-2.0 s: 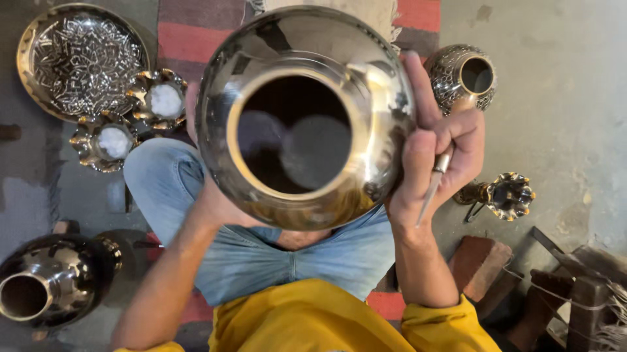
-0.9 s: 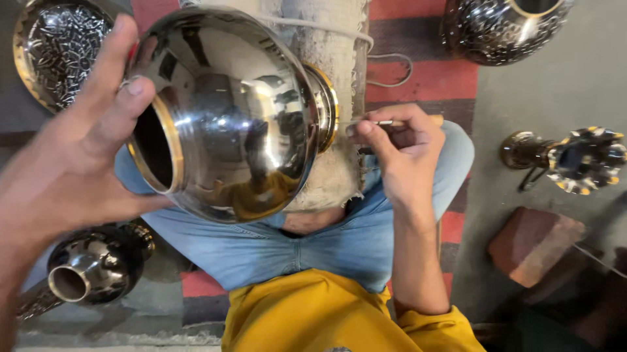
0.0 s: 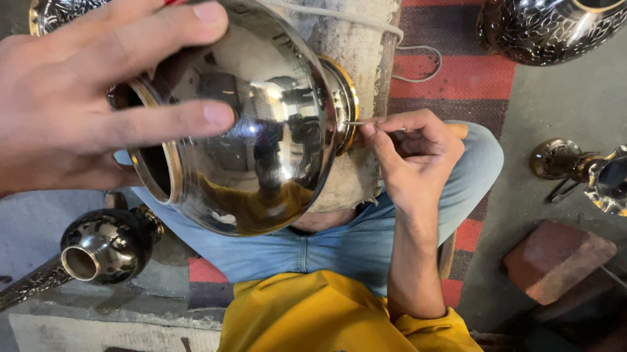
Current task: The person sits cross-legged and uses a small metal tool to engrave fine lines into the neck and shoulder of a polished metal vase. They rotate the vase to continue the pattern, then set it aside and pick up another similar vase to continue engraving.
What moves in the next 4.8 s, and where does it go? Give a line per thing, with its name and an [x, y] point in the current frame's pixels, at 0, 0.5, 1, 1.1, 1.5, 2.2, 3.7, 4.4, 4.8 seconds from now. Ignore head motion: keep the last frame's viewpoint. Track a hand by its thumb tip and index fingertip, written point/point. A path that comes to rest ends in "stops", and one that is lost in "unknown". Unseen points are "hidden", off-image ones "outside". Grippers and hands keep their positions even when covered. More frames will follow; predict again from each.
plain polished metal vase with gold rim: [235, 119] [246, 128] [227, 127] [229, 125] [233, 123] hidden hidden [230, 128] [227, 128]
left hand: [153, 168]/[218, 114] [161, 104]/[265, 196] [141, 201]/[238, 131] [144, 200]/[243, 127] [168, 198]/[217, 52] unknown
right hand: [373, 126]/[386, 127] [370, 125]/[383, 126] [362, 118]/[376, 119] [363, 114]/[378, 115] [366, 121]/[378, 124] [365, 122]/[378, 123] [361, 124]/[377, 123] [362, 128]/[375, 128] [362, 129]/[375, 128]

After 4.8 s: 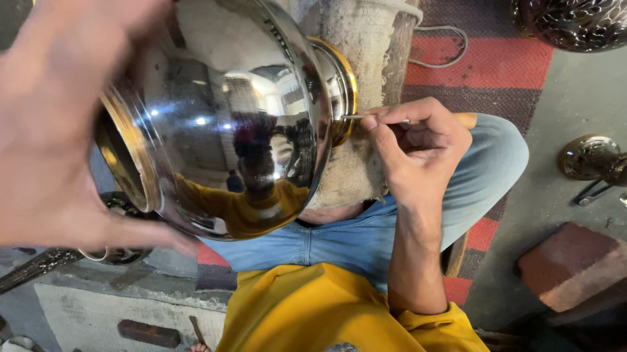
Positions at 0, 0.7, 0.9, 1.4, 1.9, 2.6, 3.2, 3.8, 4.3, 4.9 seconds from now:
small metal engraving tool with wooden handle: [409, 120] [409, 120] [412, 117] [415, 117] [415, 108] [406, 110] [405, 107] stops
left hand: [168, 231]/[188, 55] [187, 161]/outside [185, 199]/[217, 72] [185, 231]/[241, 72] [194, 220]/[235, 66] [161, 187]/[229, 133] [178, 206]/[232, 102] [175, 204]/[241, 105] [181, 219]/[218, 45] [195, 208]/outside
right hand: [373, 118]/[388, 118] [373, 117]/[388, 117] [374, 114]/[391, 115] [378, 114]/[392, 113] [379, 106]/[393, 105] [377, 110]/[392, 102] [376, 108]/[388, 102] stops

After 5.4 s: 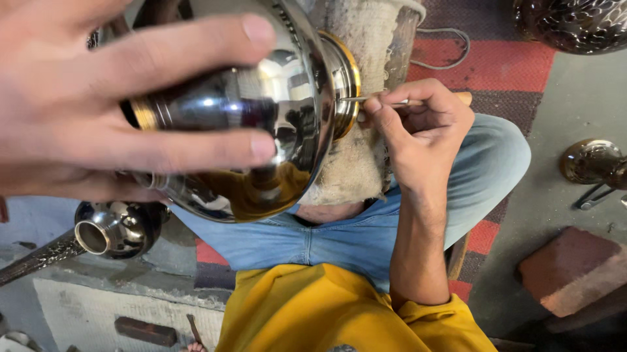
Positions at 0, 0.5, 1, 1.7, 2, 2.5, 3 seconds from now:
plain polished metal vase with gold rim: [233, 106] [225, 107] [235, 107] [235, 108] [230, 109] [219, 110] [283, 125]
small metal engraving tool with wooden handle: [406, 102] [404, 102] [408, 102] [406, 103] [410, 108] [474, 96] [539, 114]
left hand: [159, 172]/[253, 158] [201, 207]/[178, 9] [183, 206]/[242, 101] [201, 219]/[192, 11] [196, 224]/[180, 16] [204, 221]/[74, 47] [239, 223]/[159, 86]
right hand: [377, 101]/[389, 97] [375, 103]/[387, 100] [376, 103]/[389, 100] [375, 105]/[387, 101] [377, 107]/[391, 105] [438, 94]/[464, 101] [519, 115]/[568, 111]

